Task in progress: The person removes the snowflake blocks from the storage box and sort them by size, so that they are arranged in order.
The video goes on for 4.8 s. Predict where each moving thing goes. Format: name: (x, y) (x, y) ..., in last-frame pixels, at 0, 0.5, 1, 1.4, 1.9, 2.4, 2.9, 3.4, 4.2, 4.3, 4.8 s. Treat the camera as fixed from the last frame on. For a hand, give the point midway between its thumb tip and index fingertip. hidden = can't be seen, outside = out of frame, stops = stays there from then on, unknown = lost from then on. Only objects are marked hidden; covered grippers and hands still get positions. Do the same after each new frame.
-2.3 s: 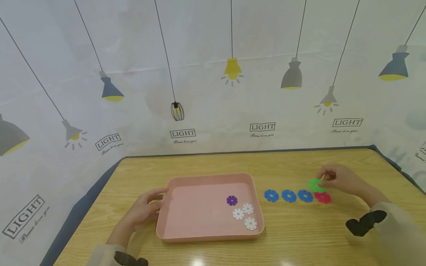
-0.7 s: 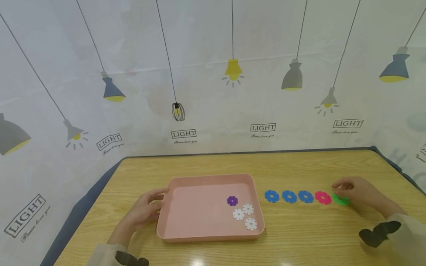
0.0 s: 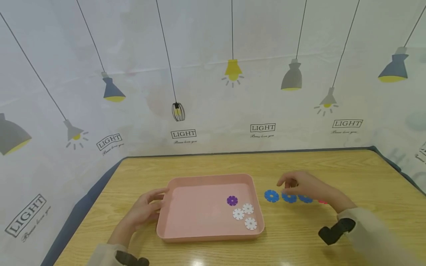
purple snowflake block: (232, 200) (232, 200) (232, 200) (232, 200) (231, 200) (231, 200) (234, 193) (265, 184) (340, 190) (347, 193) (358, 200)
right hand: (277, 186) (246, 191) (230, 193) (228, 194) (228, 195) (229, 195) (233, 188) (263, 180) (332, 186) (339, 188) (350, 192)

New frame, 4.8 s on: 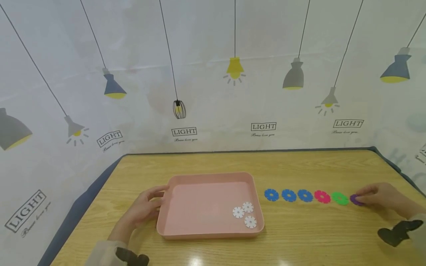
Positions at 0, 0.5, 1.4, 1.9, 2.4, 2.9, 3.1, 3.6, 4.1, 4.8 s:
right hand: (350, 192) (348, 193) (308, 181) (266, 188) (240, 197) (236, 204) stops

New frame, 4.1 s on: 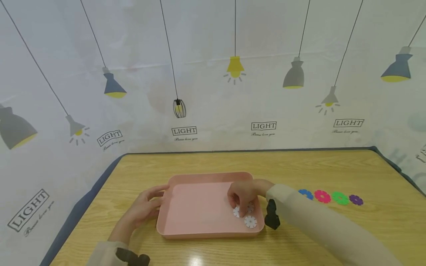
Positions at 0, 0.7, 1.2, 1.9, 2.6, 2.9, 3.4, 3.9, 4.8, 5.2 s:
white snowflake block: (238, 211) (236, 211) (237, 209) (265, 192) (330, 186) (353, 192) (372, 197) stops
right hand: (238, 207) (237, 207) (236, 203) (263, 187) (323, 182) (344, 186) (364, 190) (363, 193) (355, 184) (324, 179)

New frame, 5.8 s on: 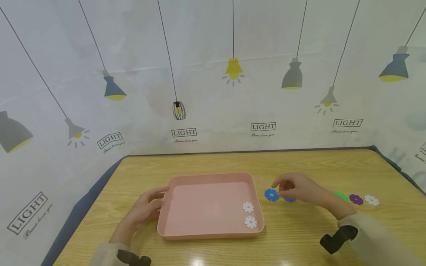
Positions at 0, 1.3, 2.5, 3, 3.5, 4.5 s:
white snowflake block: (248, 207) (247, 207) (247, 207) (245, 205) (249, 196) (331, 184)
right hand: (272, 188) (242, 202) (246, 203) (242, 202) (246, 193) (324, 180)

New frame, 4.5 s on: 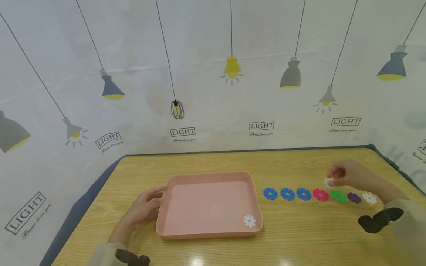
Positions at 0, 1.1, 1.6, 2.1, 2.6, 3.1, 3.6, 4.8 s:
white snowflake block: (329, 183) hidden hidden (383, 199) stops

